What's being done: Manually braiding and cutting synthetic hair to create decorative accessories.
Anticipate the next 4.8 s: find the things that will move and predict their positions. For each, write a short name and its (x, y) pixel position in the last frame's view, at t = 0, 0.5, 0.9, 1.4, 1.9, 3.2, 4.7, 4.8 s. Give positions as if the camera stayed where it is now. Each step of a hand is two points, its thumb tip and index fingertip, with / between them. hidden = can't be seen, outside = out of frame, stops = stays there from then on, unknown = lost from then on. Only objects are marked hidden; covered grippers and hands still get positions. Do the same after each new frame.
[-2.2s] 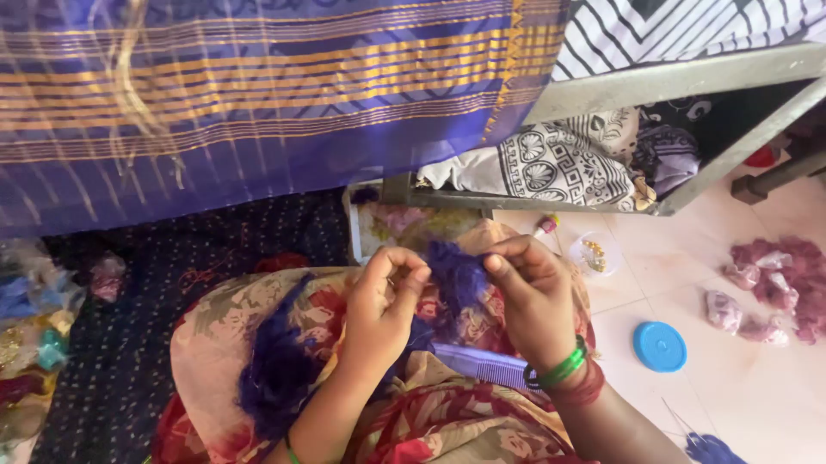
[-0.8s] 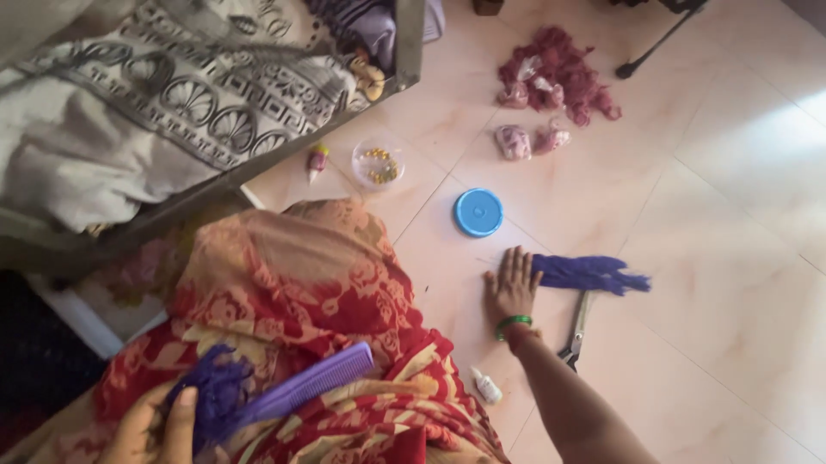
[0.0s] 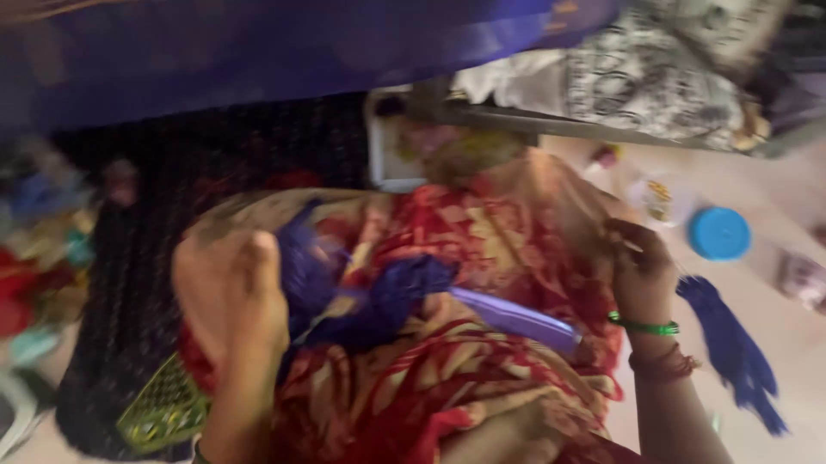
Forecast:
tangled bunch of dark blue fibers: (394, 299) (377, 286) (413, 308) (417, 265) (488, 255) (455, 274) (456, 251) (453, 260)
left hand: (260, 233)/(287, 237) (239, 295)/(240, 281) (398, 330)/(387, 275) (339, 287)/(337, 270) (469, 269)/(466, 251) (405, 252)/(397, 176) (414, 239)/(423, 264) (423, 249)/(429, 271)
right hand: (615, 240)/(616, 225) (461, 269)/(449, 251) (443, 311)/(418, 282) (566, 209)/(570, 190) (609, 200)/(619, 180) (498, 282)/(494, 248) (535, 254)/(537, 242) (593, 227)/(587, 211)

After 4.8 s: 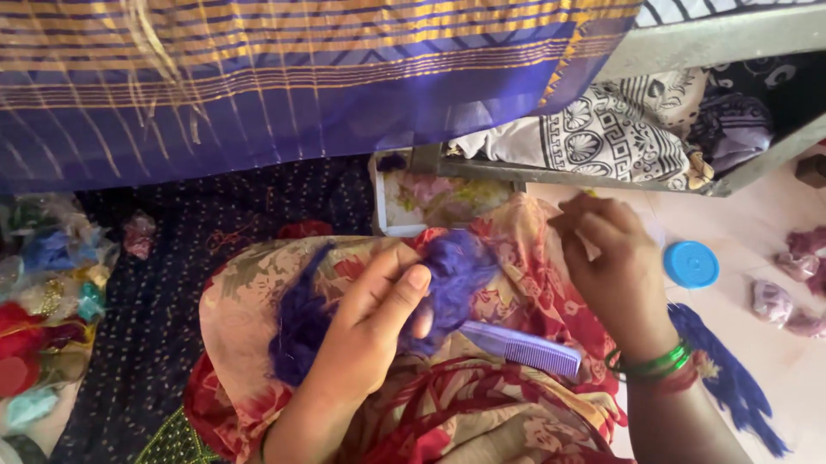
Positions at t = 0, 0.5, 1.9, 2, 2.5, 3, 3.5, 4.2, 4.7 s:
tangled bunch of dark blue fibers: (449, 281) (446, 290) (455, 290) (447, 300) (439, 296) (440, 290) (439, 286) (462, 296) (469, 305)
left hand: (422, 275)/(430, 293) (458, 295)/(436, 274) (421, 300)/(407, 273) (430, 296)/(414, 275) (404, 300)/(389, 266) (405, 303)/(386, 249) (400, 290)/(378, 253) (437, 309)/(446, 306) (451, 317)/(449, 308)
right hand: (562, 239)/(555, 226) (469, 301)/(447, 220) (503, 261)/(490, 201) (513, 246)/(489, 194) (466, 302)/(442, 243) (494, 265)/(471, 224) (490, 251)/(472, 212) (535, 232)/(521, 204) (466, 338)/(438, 229)

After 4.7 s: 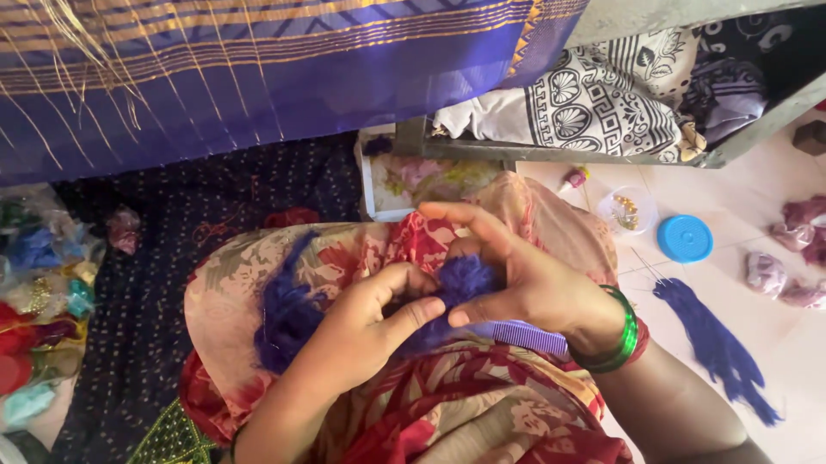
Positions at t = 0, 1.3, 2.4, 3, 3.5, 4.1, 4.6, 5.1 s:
tangled bunch of dark blue fibers: (457, 294) (455, 267) (465, 320) (506, 301) (446, 298) (467, 266) (446, 305) (462, 292)
left hand: (440, 307)/(438, 298) (405, 269)/(407, 272) (449, 319)/(440, 321) (456, 318)/(452, 291) (423, 284)/(432, 267) (406, 297)/(408, 297) (410, 297)/(425, 317) (431, 292)/(434, 261)
right hand: (454, 328)/(422, 216) (462, 277)/(453, 213) (557, 218)/(551, 183) (588, 228)/(574, 243) (485, 282)/(471, 229) (538, 230)/(519, 210) (517, 265)/(507, 247) (492, 284)/(473, 255)

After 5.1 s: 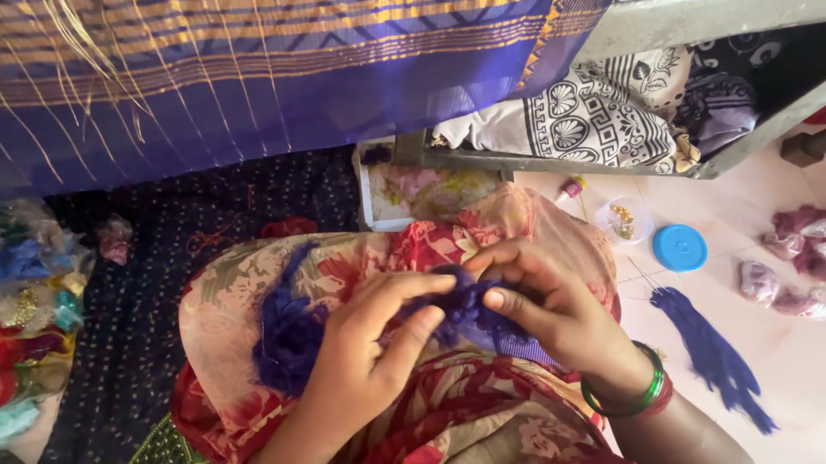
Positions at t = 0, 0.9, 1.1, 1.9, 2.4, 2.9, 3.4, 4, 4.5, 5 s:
tangled bunch of dark blue fibers: (462, 307) (472, 292) (455, 290) (437, 280) (454, 254) (461, 282) (447, 269) (463, 278) (443, 280) (451, 281)
left hand: (431, 307)/(435, 276) (450, 303)/(439, 299) (449, 304)/(438, 298) (428, 299)/(426, 300) (455, 287)/(453, 264) (435, 279)/(426, 270) (444, 289)/(433, 280) (445, 286)/(435, 284) (443, 283)/(417, 280) (434, 282)/(420, 250)
right hand: (491, 298)/(473, 268) (517, 253)/(516, 238) (476, 312)/(473, 284) (483, 312)/(478, 278) (478, 293)/(477, 278) (481, 305)/(487, 293) (475, 294)/(472, 273) (487, 292)/(488, 281) (466, 301)/(462, 276) (485, 297)/(483, 294)

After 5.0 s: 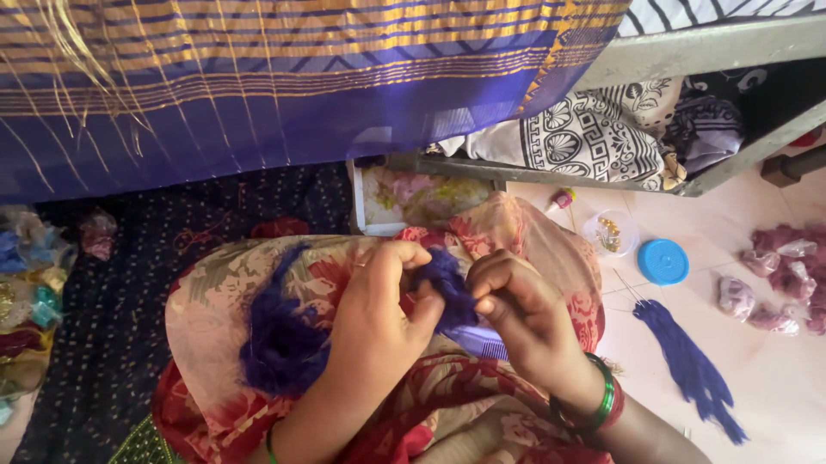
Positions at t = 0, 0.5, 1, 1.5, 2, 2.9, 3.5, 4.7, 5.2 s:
tangled bunch of dark blue fibers: (447, 286) (432, 287) (454, 288) (470, 291) (479, 294) (457, 329) (456, 326) (477, 336) (478, 315)
left hand: (429, 287)/(417, 255) (432, 290)/(419, 259) (434, 287)/(430, 252) (435, 299)/(435, 265) (419, 312)/(434, 298) (444, 323)/(451, 288) (460, 357)/(459, 288) (448, 365)/(456, 314) (467, 342)/(448, 291)
right hand: (479, 303)/(477, 300) (468, 304)/(448, 272) (496, 278)/(481, 270) (508, 289)/(508, 277) (557, 244)/(548, 226) (496, 305)/(491, 295) (490, 336)/(499, 286) (575, 382)/(540, 368) (529, 327)/(538, 311)

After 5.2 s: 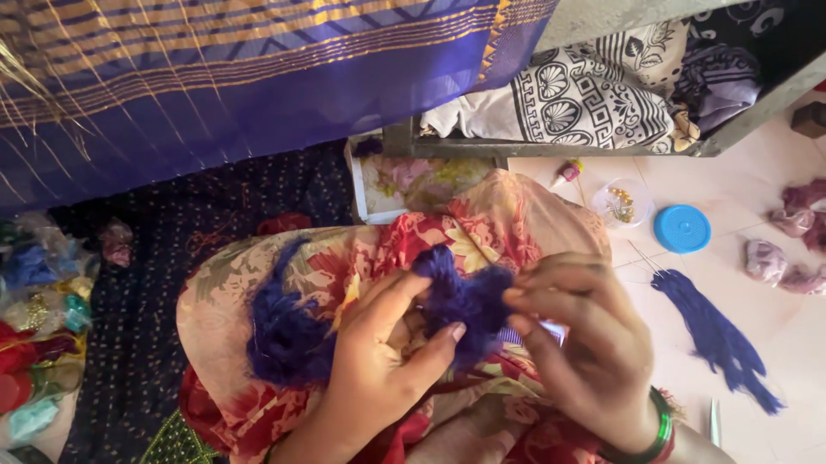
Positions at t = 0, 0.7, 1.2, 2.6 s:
tangled bunch of dark blue fibers: (462, 304) (466, 312) (458, 294) (455, 325)
left hand: (455, 331)/(432, 281) (454, 364)/(433, 281) (443, 359)/(429, 264) (447, 356)/(440, 264)
right hand: (514, 314)/(519, 297) (501, 317)/(512, 298) (490, 335)/(500, 330) (520, 324)/(527, 315)

